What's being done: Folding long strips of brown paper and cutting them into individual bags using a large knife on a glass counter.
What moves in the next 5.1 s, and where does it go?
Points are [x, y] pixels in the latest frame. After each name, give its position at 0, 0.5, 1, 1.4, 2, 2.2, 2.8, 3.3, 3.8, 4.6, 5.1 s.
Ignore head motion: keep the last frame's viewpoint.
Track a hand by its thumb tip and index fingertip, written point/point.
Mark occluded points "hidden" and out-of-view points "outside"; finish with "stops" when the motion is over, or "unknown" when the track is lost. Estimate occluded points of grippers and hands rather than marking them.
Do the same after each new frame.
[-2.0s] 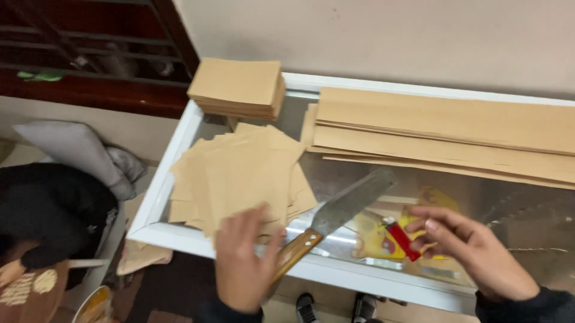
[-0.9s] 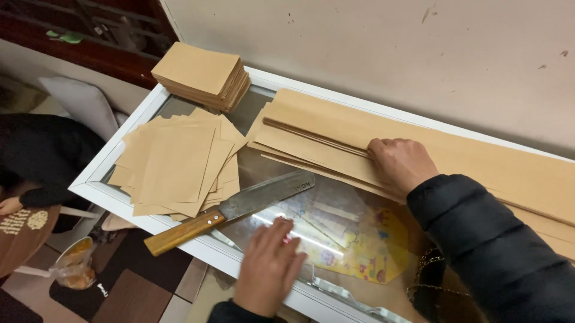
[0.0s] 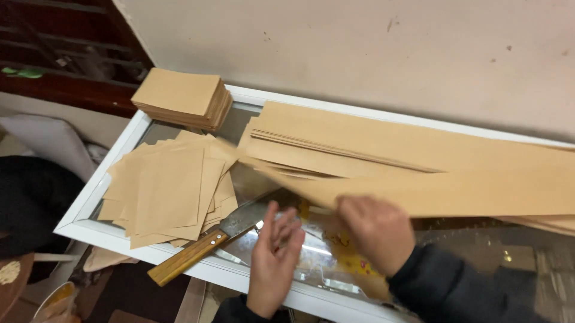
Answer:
brown paper strip: [413, 193] [329, 234] [327, 241] [389, 261] [411, 268] [418, 272] [422, 267] [421, 267] [421, 267] [430, 273] [465, 280]
left hand: [299, 234]/[273, 203] [231, 218]/[229, 218] [236, 220]/[223, 215] [328, 259]/[329, 217] [457, 314]/[467, 274] [481, 318]/[472, 273] [477, 311]/[476, 274] [480, 313]/[477, 276] [482, 314]/[480, 276] [333, 275]/[333, 239] [359, 277]/[365, 246]
right hand: [343, 213]/[341, 210] [400, 260]/[410, 238] [512, 255]/[572, 262] [533, 271]/[533, 280] [489, 285]/[485, 294] [496, 278]/[478, 290] [493, 286]/[492, 302] [496, 287]/[492, 302] [496, 288]/[492, 303] [502, 290]/[524, 316] [545, 295]/[562, 322]

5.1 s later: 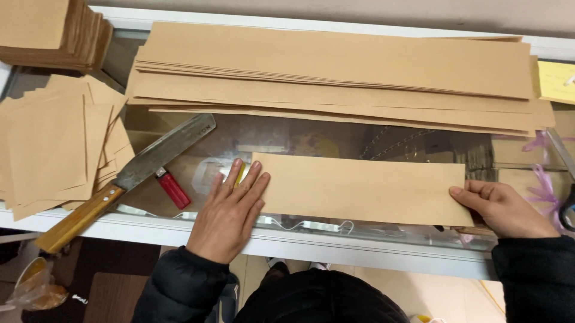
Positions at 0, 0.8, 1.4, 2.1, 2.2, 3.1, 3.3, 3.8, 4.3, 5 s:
red lighter: [172, 188] [172, 188] [172, 188] [213, 174] [217, 171] [235, 144] [232, 169] [218, 210] [212, 209] [179, 189]
brown paper strip: [359, 189] [340, 188] [345, 186] [351, 188] [352, 189] [345, 187] [345, 186] [346, 190] [347, 189] [355, 199]
left hand: [262, 205]/[267, 173] [265, 217]/[262, 175] [191, 200]/[177, 179] [225, 181]/[219, 175] [231, 177]/[224, 164] [241, 153]/[241, 145] [237, 176]/[240, 167] [233, 215]/[232, 210] [234, 216]/[233, 208] [202, 190]/[184, 159]
right hand: [451, 191]/[462, 212] [418, 173]/[420, 154] [264, 194]/[270, 169] [255, 205]/[260, 181] [254, 209]/[258, 182] [254, 197]/[257, 173] [257, 196]/[258, 171] [260, 195]/[258, 175] [262, 198]/[262, 173] [303, 199]/[320, 149]

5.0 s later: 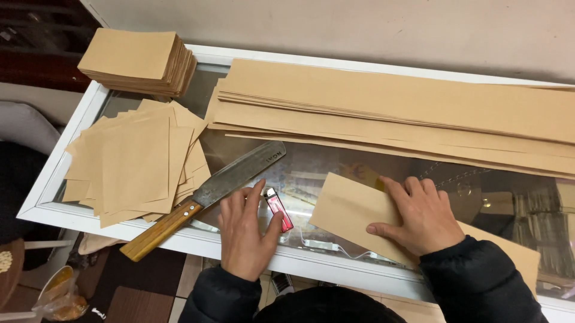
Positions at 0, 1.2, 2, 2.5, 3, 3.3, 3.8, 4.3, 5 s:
large knife with wooden handle: [208, 194] [208, 194] [211, 204] [247, 220] [246, 218] [245, 218] [243, 217] [243, 220] [293, 216]
red lighter: [279, 210] [240, 232] stops
brown paper strip: [422, 233] [340, 272] [386, 254] [416, 246] [415, 245] [414, 246] [413, 246] [412, 248] [368, 255]
left hand: [279, 213]/[262, 182] [244, 225]/[245, 218] [201, 229]/[190, 193] [237, 244]/[227, 219] [237, 241]/[228, 215] [236, 240]/[227, 216] [234, 241]/[224, 216] [235, 244]/[224, 217] [283, 238]/[270, 212]
right hand: [367, 229]/[383, 181] [324, 265]/[318, 263] [388, 236]/[381, 241] [421, 228]/[408, 229] [419, 226]/[405, 226] [419, 227]/[406, 226] [418, 228]/[405, 227] [417, 232]/[405, 231] [364, 249]/[356, 250]

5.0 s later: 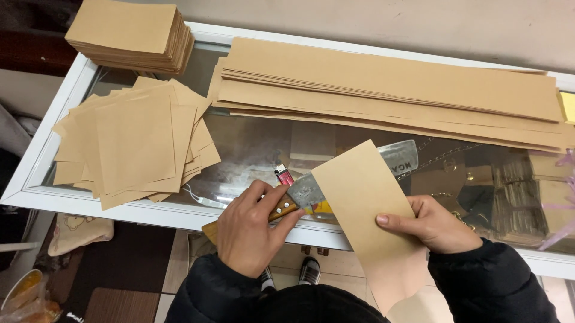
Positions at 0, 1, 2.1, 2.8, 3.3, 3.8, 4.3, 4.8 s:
large knife with wooden handle: [310, 190] [310, 202] [303, 202] [306, 202] [282, 206] [299, 202] [217, 180] [207, 177]
brown paper strip: [381, 224] [385, 234] [381, 232] [376, 237] [389, 238] [377, 238] [415, 210] [397, 185]
left hand: [302, 212]/[287, 187] [301, 220]/[287, 197] [294, 222]/[278, 194] [298, 220]/[284, 195] [274, 229]/[259, 199] [290, 226]/[274, 194] [218, 197]/[196, 178] [212, 191]/[191, 173]
right hand: [378, 219]/[368, 222] [384, 226]/[371, 227] [383, 228]/[370, 229] [376, 232]/[363, 232] [391, 234]/[378, 237] [381, 243]/[375, 245] [407, 193]/[394, 183] [381, 164]/[369, 147]

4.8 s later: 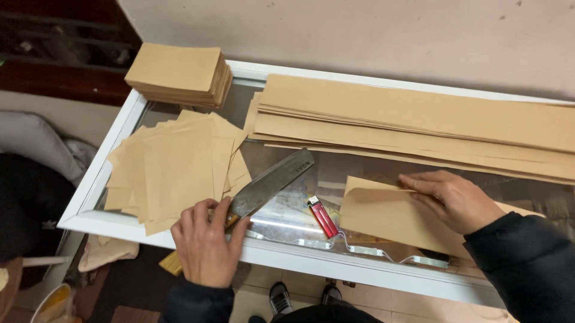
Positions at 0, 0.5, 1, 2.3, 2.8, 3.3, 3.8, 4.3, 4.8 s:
brown paper strip: [431, 218] [436, 216] [386, 211] [393, 221] [398, 221] [396, 221] [396, 222] [395, 221] [403, 217]
left hand: [248, 219]/[229, 201] [321, 223]/[318, 212] [314, 211]/[322, 229] [438, 259]/[423, 219] [371, 231]/[368, 197] [368, 229]/[368, 198] [368, 229]/[369, 199] [364, 229]/[367, 199] [371, 233]/[367, 199]
right hand: [414, 196]/[399, 177] [429, 187]/[421, 181] [453, 221]/[443, 205] [425, 222]/[438, 232] [429, 225]/[447, 234] [430, 226]/[449, 235] [429, 226]/[448, 233] [429, 225]/[450, 233] [376, 233]/[367, 209]

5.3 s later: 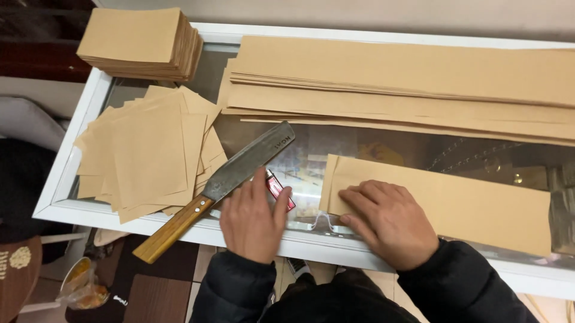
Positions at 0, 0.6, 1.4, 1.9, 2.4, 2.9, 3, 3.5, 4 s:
red lighter: [279, 189] [293, 185] [334, 142] [325, 204] [277, 203] [278, 198] stops
brown paper strip: [382, 190] [387, 194] [385, 193] [385, 192] [384, 194] [394, 191] [394, 195] [362, 264] [275, 258]
left hand: [289, 191]/[262, 170] [294, 195]/[291, 178] [336, 147]/[336, 138] [325, 208]/[327, 196] [278, 207]/[266, 176] [273, 218]/[257, 186] [301, 226]/[288, 192] [317, 253]/[317, 247] [221, 241]/[229, 243]
right hand: [341, 218]/[342, 193] [337, 223]/[340, 195] [336, 225]/[342, 190] [350, 212]/[345, 188] [383, 210]/[400, 163] [406, 185]/[415, 173] [412, 191]/[418, 190] [375, 267]/[365, 268] [289, 276]/[293, 277]

